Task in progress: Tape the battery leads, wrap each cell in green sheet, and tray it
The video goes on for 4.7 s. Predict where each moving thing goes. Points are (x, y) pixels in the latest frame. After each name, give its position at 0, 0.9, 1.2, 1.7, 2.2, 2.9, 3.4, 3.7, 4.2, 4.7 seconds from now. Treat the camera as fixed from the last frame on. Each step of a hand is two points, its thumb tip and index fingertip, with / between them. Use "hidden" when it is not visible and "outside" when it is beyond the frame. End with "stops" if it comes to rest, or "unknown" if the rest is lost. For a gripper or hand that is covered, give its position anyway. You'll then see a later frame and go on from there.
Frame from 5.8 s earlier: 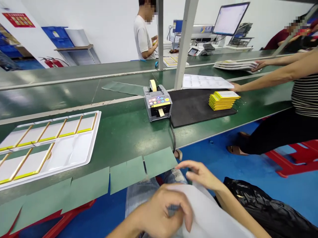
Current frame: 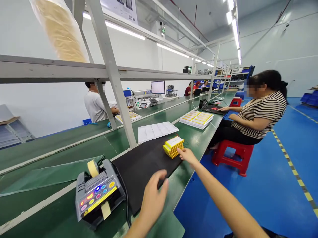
stack of yellow-edged battery cells: (173, 147) (174, 149) (173, 153) (118, 212) hidden outside outside stops
small beige tape piece: hidden hidden hidden hidden hidden hidden hidden (98, 223) (122, 194) outside
right hand: (177, 149)/(177, 150) (175, 143)/(169, 146) (175, 149)/(170, 147) (119, 222)/(108, 218) unknown

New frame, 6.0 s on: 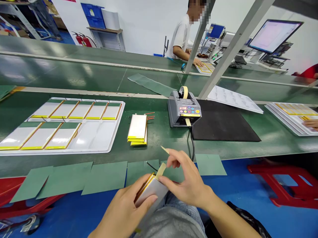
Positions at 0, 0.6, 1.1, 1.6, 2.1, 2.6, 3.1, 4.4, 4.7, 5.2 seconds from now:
silver battery cell with leads: (149, 197) (149, 196) (147, 197) (147, 198) (139, 212) (142, 217) (142, 199) (146, 200) (146, 197) (162, 190)
small beige tape piece: (161, 171) (159, 186) (157, 188) (155, 189) (148, 176) (152, 181) (145, 177) (150, 195) (148, 188) (162, 164)
small beige tape piece: (164, 149) (161, 153) (161, 151) (151, 151) (169, 175) (168, 186) (159, 171) (160, 185) (163, 181) (174, 169)
left hand: (153, 195)/(156, 178) (153, 202)/(154, 177) (151, 202)/(151, 175) (151, 206)/(153, 187) (149, 193)/(150, 175) (152, 200)/(153, 181) (143, 193)/(139, 176) (144, 203)/(147, 188) (145, 198)/(145, 182) (170, 175)/(162, 168)
right hand: (163, 177)/(165, 150) (160, 185)/(162, 156) (161, 185)/(161, 155) (156, 195)/(153, 157) (167, 172)/(175, 170) (166, 194)/(171, 185) (158, 178)/(160, 170) (162, 189)/(164, 187) (164, 186)/(161, 179) (218, 171)/(221, 170)

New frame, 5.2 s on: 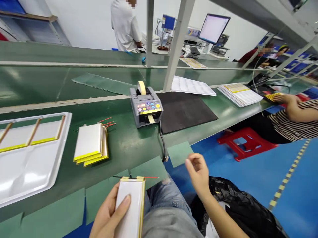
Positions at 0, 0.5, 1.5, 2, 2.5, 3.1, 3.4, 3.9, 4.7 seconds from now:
silver battery cell with leads: (130, 209) (134, 204) (153, 218) (151, 215) (152, 214) outside (131, 223) outside outside
green insulation sheet: (149, 171) (149, 171) (149, 171) (149, 171) (149, 171) (153, 202) (146, 203) (137, 236) outside
left hand: (132, 191)/(129, 181) (138, 188)/(133, 182) (153, 199)/(149, 191) (151, 196)/(146, 188) (147, 192)/(146, 189) (147, 211)/(149, 196) (140, 213)/(134, 187) outside/(101, 204) outside/(105, 217)
right hand: (186, 161)/(188, 159) (199, 154)/(197, 155) (153, 202)/(149, 204) (152, 197)/(149, 200) (152, 197)/(149, 200) (159, 229)/(150, 220) (161, 190)/(158, 178) (120, 228)/(135, 218) outside/(70, 222)

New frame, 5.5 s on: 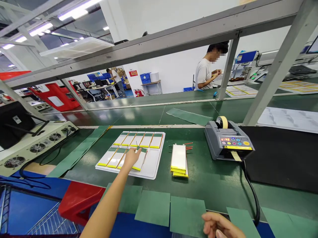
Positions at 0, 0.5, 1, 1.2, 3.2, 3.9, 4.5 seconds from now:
silver battery cell with leads: (137, 159) (138, 160) (144, 159) stops
silver battery cell with leads: (179, 157) (179, 157) (179, 157) (180, 152) (193, 232) outside outside
small beige tape piece: hidden hidden hidden hidden (225, 157) (232, 230) (223, 220)
small beige tape piece: hidden hidden hidden hidden (233, 143) (199, 185) (213, 171)
left hand: (141, 149)/(138, 147) (145, 156)/(141, 149) (164, 152)/(159, 146) (191, 154)/(176, 143) (205, 219)/(194, 206) outside outside

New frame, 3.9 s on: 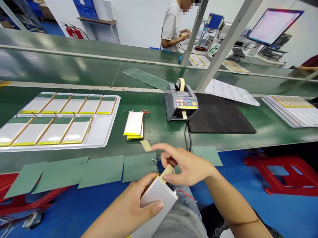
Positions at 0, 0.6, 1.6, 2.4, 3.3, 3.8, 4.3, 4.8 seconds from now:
silver battery cell with leads: (153, 208) (152, 205) (155, 188) (145, 206) (143, 207) (146, 187) (149, 188) (152, 199)
small beige tape piece: (167, 172) (162, 167) (161, 175) (154, 173) (154, 173) (150, 173) (151, 185) (155, 195)
small beige tape piece: (146, 145) (161, 131) (159, 137) (165, 148) (168, 179) (165, 171) (166, 175) (168, 181)
left hand: (165, 202)/(166, 185) (161, 194)/(164, 179) (157, 192)/(158, 176) (158, 197)/(158, 188) (157, 195)/(155, 191) (151, 187)/(150, 174) (150, 194)/(151, 179) (148, 201)/(156, 186)
right hand: (167, 177)/(150, 150) (163, 175)/(161, 137) (162, 172)/(161, 144) (171, 159)/(170, 153) (167, 188)/(167, 173) (164, 174)/(163, 170) (166, 179)/(165, 172) (168, 186)/(173, 185)

